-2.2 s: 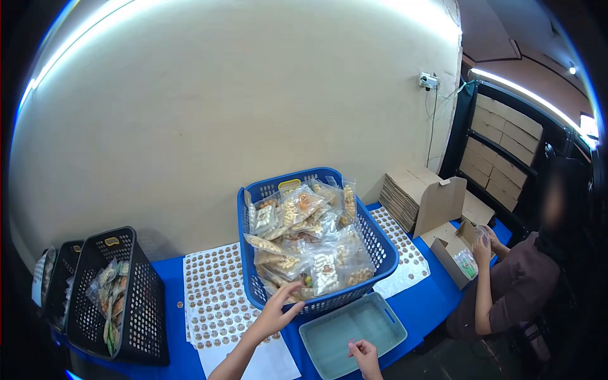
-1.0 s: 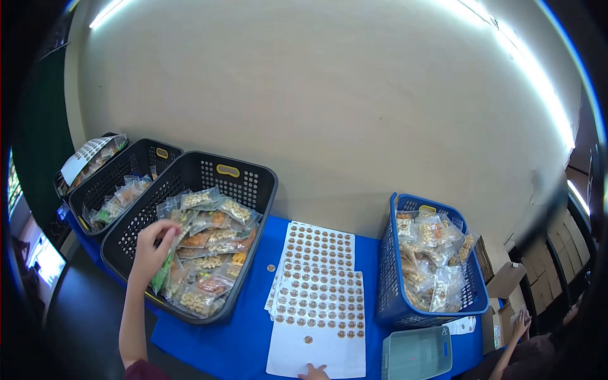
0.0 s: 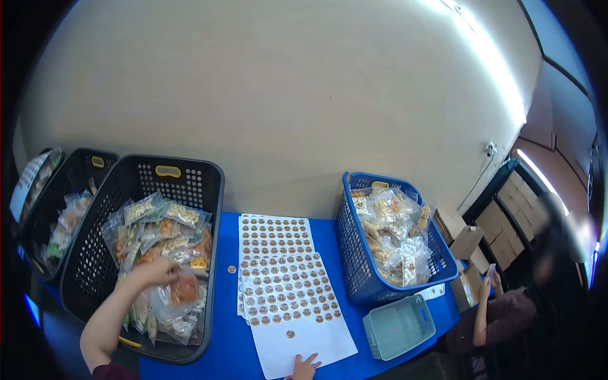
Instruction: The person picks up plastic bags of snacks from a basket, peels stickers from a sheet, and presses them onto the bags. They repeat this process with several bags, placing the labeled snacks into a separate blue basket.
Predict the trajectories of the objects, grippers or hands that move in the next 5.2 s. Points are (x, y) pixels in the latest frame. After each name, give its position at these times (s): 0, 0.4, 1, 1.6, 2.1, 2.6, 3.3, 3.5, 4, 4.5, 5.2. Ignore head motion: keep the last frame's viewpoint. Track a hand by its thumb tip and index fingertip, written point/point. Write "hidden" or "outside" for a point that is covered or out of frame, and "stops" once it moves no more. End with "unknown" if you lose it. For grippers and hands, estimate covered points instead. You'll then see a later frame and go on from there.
clear bag of orange stick snacks: (181, 291) (168, 223) (219, 303) (285, 342) (263, 339) (164, 295) (188, 303) (192, 302) (198, 302) (198, 301) (245, 313)
round brown sticker: (319, 319) (319, 319) (319, 319) (319, 319) (319, 319) (319, 319) (319, 319) (318, 329) (316, 331) (331, 329) (357, 332)
left hand: (176, 280)/(174, 274) (148, 224)/(144, 228) (220, 328)/(208, 301) (281, 356)/(291, 353) (282, 362)/(275, 342) (167, 323)/(168, 304) (198, 326)/(189, 307) (207, 327)/(196, 307) (212, 327)/(200, 305) (213, 329)/(202, 308) (271, 337)/(257, 316)
right hand: (287, 373)/(302, 354) (286, 378)/(301, 353) (296, 378)/(306, 360) (324, 348)/(303, 348) (291, 364)/(285, 352) (313, 337)/(323, 325) (314, 336)/(324, 325) (314, 336)/(322, 328) (314, 336)/(319, 331) (338, 330)/(336, 331) (364, 331)/(364, 330)

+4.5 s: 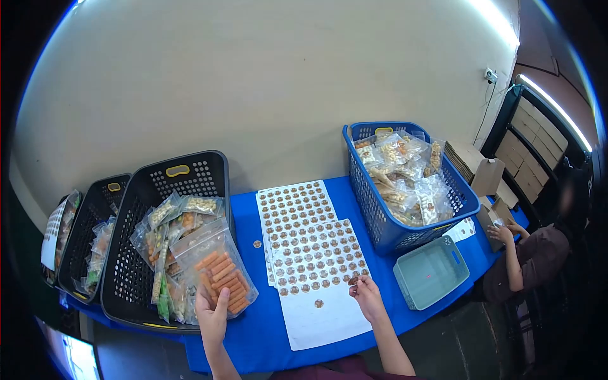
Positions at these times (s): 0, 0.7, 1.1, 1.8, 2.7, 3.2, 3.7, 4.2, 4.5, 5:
clear bag of orange stick snacks: (217, 273) (270, 273) (383, 266) (413, 257) (411, 263) (407, 266) (405, 266) (409, 268) (410, 269) (409, 278)
round brown sticker: (352, 281) (386, 274) (420, 255) (445, 240) (440, 254) (435, 259) (436, 260) (440, 262) (438, 264) (439, 272)
left hand: (224, 289)/(214, 273) (279, 290)/(265, 272) (374, 277)/(369, 284) (413, 267)/(405, 262) (413, 269)/(407, 262) (407, 271)/(404, 270) (408, 277)/(399, 268) (415, 277)/(406, 268) (410, 275)/(407, 273) (397, 267)/(396, 268)
right hand: (359, 281)/(357, 282) (383, 277)/(384, 277) (405, 268)/(404, 257) (423, 260)/(428, 249) (418, 263)/(414, 261) (413, 273)/(410, 264) (417, 269)/(410, 263) (417, 267)/(411, 263) (418, 269)/(412, 265) (420, 274)/(421, 261)

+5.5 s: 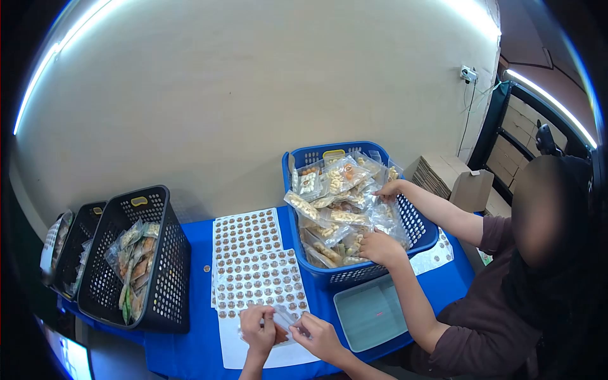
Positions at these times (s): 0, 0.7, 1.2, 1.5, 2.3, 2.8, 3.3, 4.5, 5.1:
clear bag of orange stick snacks: (280, 328) (283, 349) (305, 347) (311, 331) (230, 308) (308, 292) (285, 302) (384, 237) (308, 244)
round brown sticker: hidden hidden hidden hidden hidden hidden (290, 309) (389, 244) (310, 244)
left hand: (269, 308)/(268, 313) (297, 325)/(302, 325) (316, 320)/(323, 321) (312, 320)/(312, 319) (202, 299)/(213, 303) (272, 321)/(271, 308) (284, 324)/(288, 321) (243, 331)/(249, 327) (242, 335)/(245, 330)
right hand: (292, 331)/(299, 330) (296, 355)/(288, 340) (324, 341)/(327, 336) (317, 331)/(325, 330) (314, 345)/(318, 337) (303, 329)/(309, 309) (298, 337)/(300, 327) (388, 286)/(410, 262) (333, 283)/(344, 265)

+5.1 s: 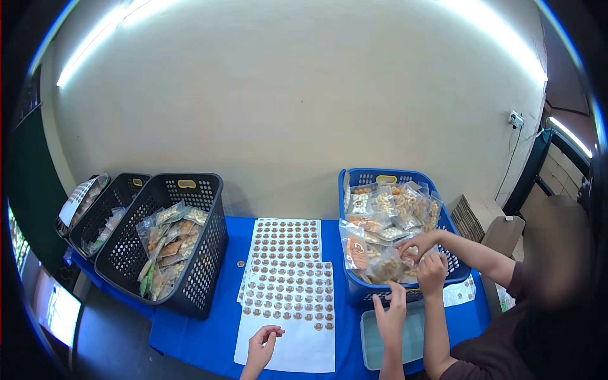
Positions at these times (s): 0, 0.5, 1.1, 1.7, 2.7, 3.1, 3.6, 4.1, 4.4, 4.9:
clear bag of orange ball snacks: (171, 249) (171, 249) hidden hidden (172, 250) (179, 243) (160, 189) (277, 318) (244, 308) (229, 316)
left hand: (274, 333)/(279, 329) (204, 305)/(210, 303) (134, 244)/(139, 242) (172, 253)/(177, 245) (174, 270)/(179, 261) (176, 260)/(172, 240) (139, 190)/(138, 183) (257, 352)/(271, 349) (253, 323)/(259, 318) (227, 316)/(232, 309)
right hand: (378, 298)/(391, 282) (398, 308)/(420, 294) (362, 325)/(383, 315) (336, 349)/(349, 341) (324, 365)/(338, 358) (316, 363)/(332, 357) (260, 354)/(270, 346) (283, 340)/(285, 328) (256, 343)/(257, 327) (313, 335)/(320, 325)

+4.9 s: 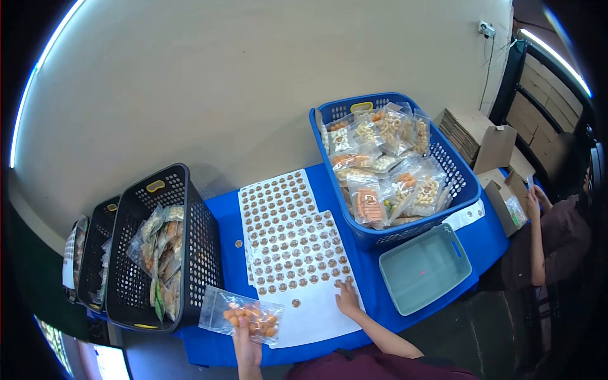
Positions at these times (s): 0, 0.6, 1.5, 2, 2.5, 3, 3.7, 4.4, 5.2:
clear bag of orange ball snacks: (242, 316) (291, 314) (307, 310) (343, 297) (342, 299) (342, 294) (328, 290) (340, 292) (341, 300)
round brown sticker: (338, 283) (338, 283) (360, 283) (349, 304) (350, 303) (345, 300) (334, 295) (345, 299) (344, 303)
left hand: (240, 318)/(243, 306) (296, 315)/(295, 304) (313, 316)/(312, 307) (336, 305)/(332, 294) (333, 305)/(334, 295) (334, 301)/(333, 291) (328, 299)/(320, 287) (346, 309)/(334, 291) (337, 306)/(333, 295)
right hand: (336, 296)/(339, 282) (339, 294)/(339, 284) (366, 282)/(364, 278) (355, 300)/(359, 287) (356, 298)/(363, 285) (352, 295)/(358, 280) (366, 280)/(374, 256) (346, 294)/(347, 284) (347, 308)/(347, 293)

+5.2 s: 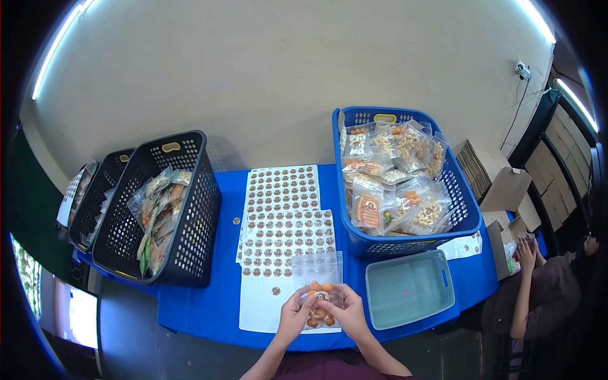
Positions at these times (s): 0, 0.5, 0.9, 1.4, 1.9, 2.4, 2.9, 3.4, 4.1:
clear bag of orange ball snacks: (318, 294) (328, 295) (331, 301) (338, 298) (334, 294) (331, 295) (335, 295) (351, 281) (341, 289)
round brown sticker: (320, 298) (329, 301) (333, 307) (339, 304) (334, 298) (333, 298) (336, 298) (353, 285) (342, 295)
left hand: (312, 298)/(312, 287) (322, 304)/(321, 291) (325, 308)/(326, 294) (330, 299)/(335, 293) (328, 298)/(329, 289) (330, 304)/(327, 292) (331, 302)/(329, 291) (342, 285)/(343, 274) (335, 287)/(335, 278)
right hand: (322, 303)/(325, 288) (331, 302)/(334, 290) (340, 302)/(338, 295) (344, 301)/(344, 295) (336, 303)/(344, 286) (336, 298)/(341, 285) (341, 301)/(344, 287) (360, 284)/(360, 275) (350, 285)/(349, 282)

